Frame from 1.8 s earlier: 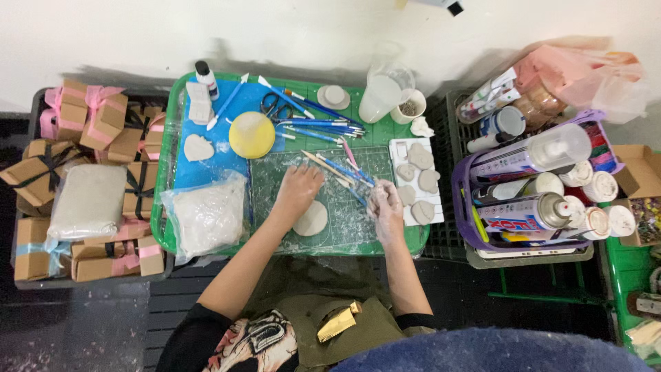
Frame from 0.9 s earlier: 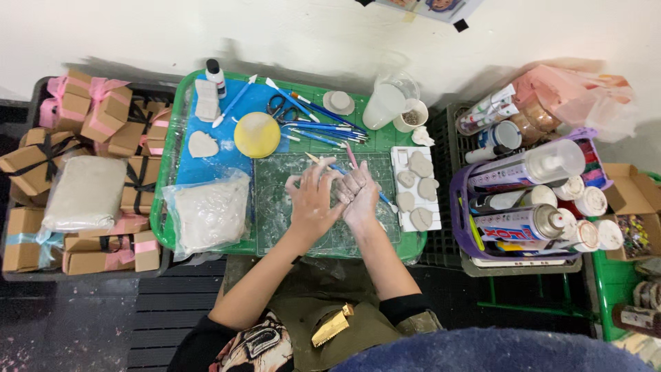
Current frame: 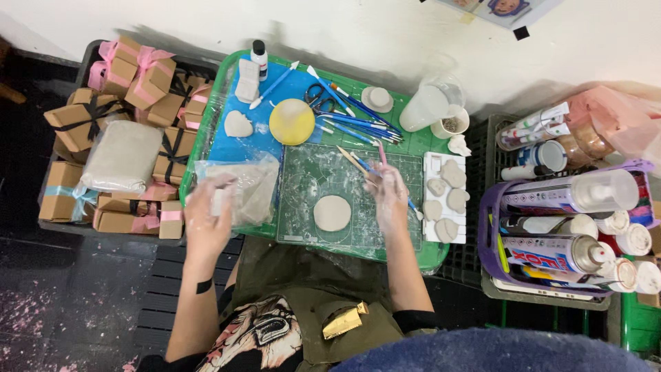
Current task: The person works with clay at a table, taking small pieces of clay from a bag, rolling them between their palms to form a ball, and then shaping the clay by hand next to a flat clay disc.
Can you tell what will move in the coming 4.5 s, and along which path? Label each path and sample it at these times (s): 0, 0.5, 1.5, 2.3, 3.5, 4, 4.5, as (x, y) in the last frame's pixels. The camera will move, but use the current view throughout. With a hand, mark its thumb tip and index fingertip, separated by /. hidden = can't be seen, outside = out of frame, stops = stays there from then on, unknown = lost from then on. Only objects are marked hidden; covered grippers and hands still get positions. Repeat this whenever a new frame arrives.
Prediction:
small grey clay lump: (376, 184) (416, 192) (415, 198) (406, 202) (423, 208) hidden hidden
wooden sculpting tool: (354, 163) (354, 163) (354, 163) (354, 163) (354, 163) (354, 163) (365, 151)
blue sculpting tool with white tips: (412, 206) (412, 206) (412, 206) (412, 206) (412, 206) (412, 193) (391, 200)
blue sculpting tool: (366, 166) (366, 166) (366, 166) (366, 166) (409, 179) (408, 177) (402, 174)
left hand: (224, 190)/(227, 177) (253, 192)/(252, 178) (275, 206)/(277, 202) (261, 202)/(259, 197) (388, 223)/(379, 188) (365, 212)/(371, 192) (378, 181)/(382, 172)
right hand: (389, 175)/(381, 177) (445, 175)/(424, 199) (432, 185)/(415, 183) (415, 190)/(404, 190) (412, 203)/(425, 198) (416, 193)/(412, 181) (409, 196)/(416, 187)

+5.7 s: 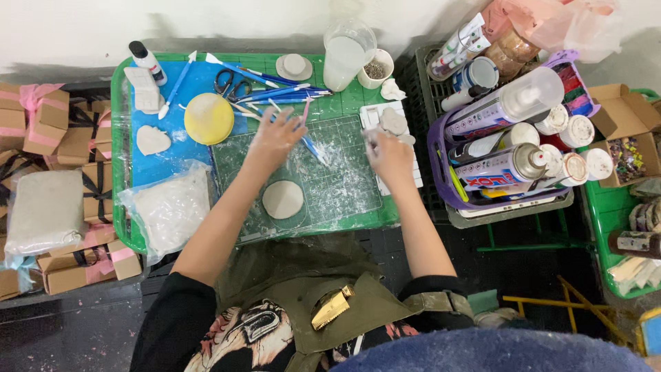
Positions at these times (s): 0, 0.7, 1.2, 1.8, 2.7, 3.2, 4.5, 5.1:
small grey clay lump: hidden (350, 174) (337, 186) (350, 175) hidden hidden (319, 177) (328, 174)
blue sculpting tool with white tips: (310, 146) (289, 118) stops
left hand: (290, 141)/(303, 129) (296, 231)/(268, 180) (267, 210)/(242, 169) (306, 177)/(295, 151) (280, 175)/(281, 155) (323, 186)/(325, 174) (195, 195)/(148, 192) (171, 204)/(168, 199)
right hand: (368, 146)/(366, 138) (354, 162)/(350, 170) (328, 174)/(329, 188) (349, 163)/(344, 167) (357, 163)/(353, 151) (375, 150)/(369, 141) (313, 183)/(318, 164) (324, 171)/(325, 164)

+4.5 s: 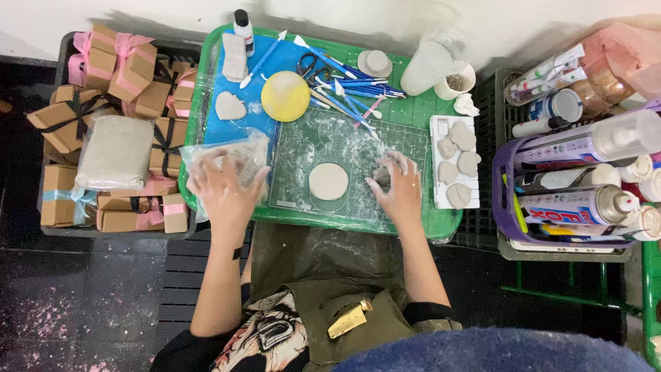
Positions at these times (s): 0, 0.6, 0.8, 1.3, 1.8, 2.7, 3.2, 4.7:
left hand: (264, 167)/(225, 153) (239, 170)/(236, 165) (236, 173)/(236, 167) (233, 170)/(232, 169) stops
right hand: (371, 181)/(381, 164) (383, 172)/(384, 165) (373, 170)/(382, 159) (266, 164)/(270, 146) (251, 163)/(260, 152) (303, 166)/(301, 159) (385, 182)/(390, 167) (261, 198)/(253, 173)

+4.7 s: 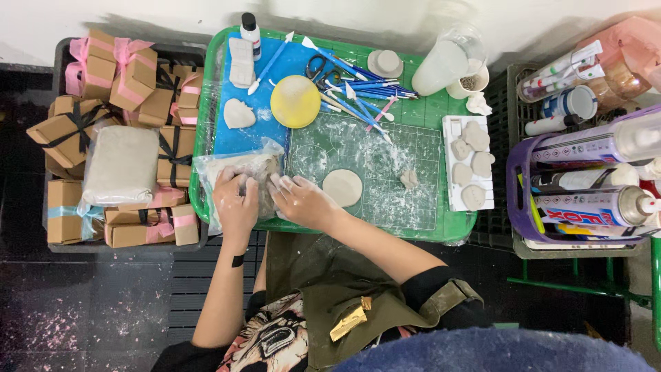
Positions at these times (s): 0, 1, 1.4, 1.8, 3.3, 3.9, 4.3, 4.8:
small grey clay lump: (409, 179) (409, 179) (409, 179) (412, 181) (423, 204) (429, 218) (471, 238) (491, 230)
opened plastic bag of clay: (241, 184) (245, 185) (247, 188) (254, 193) stops
left hand: (254, 180)/(250, 182) (254, 180)/(249, 180) (257, 184)/(254, 182) (349, 204)/(350, 187) (365, 209)/(368, 195) (408, 236)/(412, 219) (406, 229)/(410, 215) (406, 227)/(408, 212)
right hand: (282, 210)/(274, 185) (281, 196)/(280, 183) (423, 162)/(422, 140) (397, 195)/(424, 170) (439, 190)/(420, 205) (417, 215)/(424, 211) (461, 229)/(464, 228) (483, 226)/(484, 226)

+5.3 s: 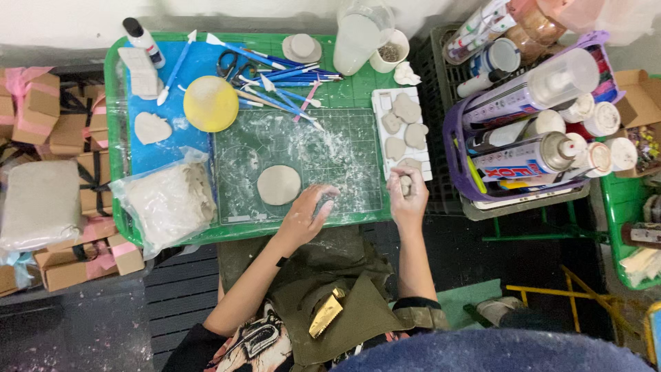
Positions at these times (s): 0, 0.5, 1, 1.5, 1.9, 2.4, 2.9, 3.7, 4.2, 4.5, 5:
small grey clay lump: (406, 184) (350, 163) (347, 166) (344, 169) (342, 171) (382, 176) (386, 193) (376, 190) (372, 189) (334, 179) (344, 190)
left hand: (332, 205)/(335, 193) (309, 193)/(321, 189) (316, 195)/(325, 193) (317, 197)/(327, 193) (318, 197)/(326, 195) (317, 198)/(325, 197) (320, 221)/(322, 213) (308, 189)/(290, 153) (313, 191)/(303, 156) (346, 179)/(330, 143) (352, 177)/(354, 179)
right hand: (394, 176)/(394, 173) (354, 162)/(351, 152) (324, 142)/(338, 112) (309, 155)/(323, 117) (337, 181)/(337, 160) (391, 162)/(377, 165) (408, 165)/(396, 197) (388, 166)/(373, 179) (384, 162)/(377, 190) (353, 190)/(348, 170) (389, 171)/(369, 161)

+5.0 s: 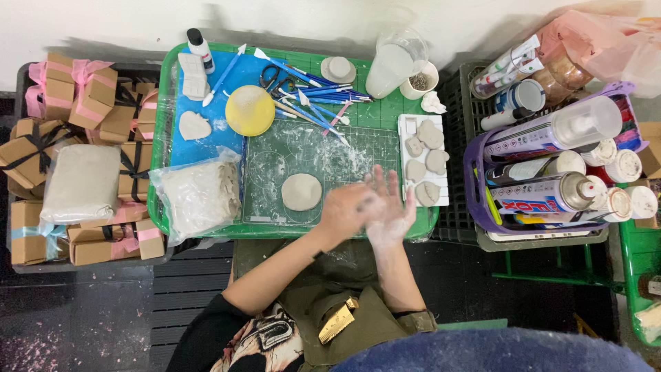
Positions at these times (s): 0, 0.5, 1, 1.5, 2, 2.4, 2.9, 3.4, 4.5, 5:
small grey clay lump: (364, 204) (291, 189) (359, 166) (365, 198) (368, 197) (389, 184) (358, 165) (371, 186) (381, 180) (372, 176)
left hand: (373, 192)/(374, 194) (298, 183)/(306, 174) (367, 185)/(371, 160) (378, 195)/(369, 201) (361, 206)/(371, 199) (304, 213)/(308, 203) (292, 203)/(298, 196) (280, 199)/(286, 191) (224, 190)/(214, 178) (203, 177)/(196, 170)
right hand: (408, 190)/(390, 179) (423, 176)/(399, 198) (432, 176)/(412, 175) (429, 176)/(411, 180) (400, 181)/(379, 186) (412, 167)/(394, 177) (348, 154)/(355, 150) (361, 176)/(359, 179) (380, 165)/(380, 162) (358, 171)/(370, 162)

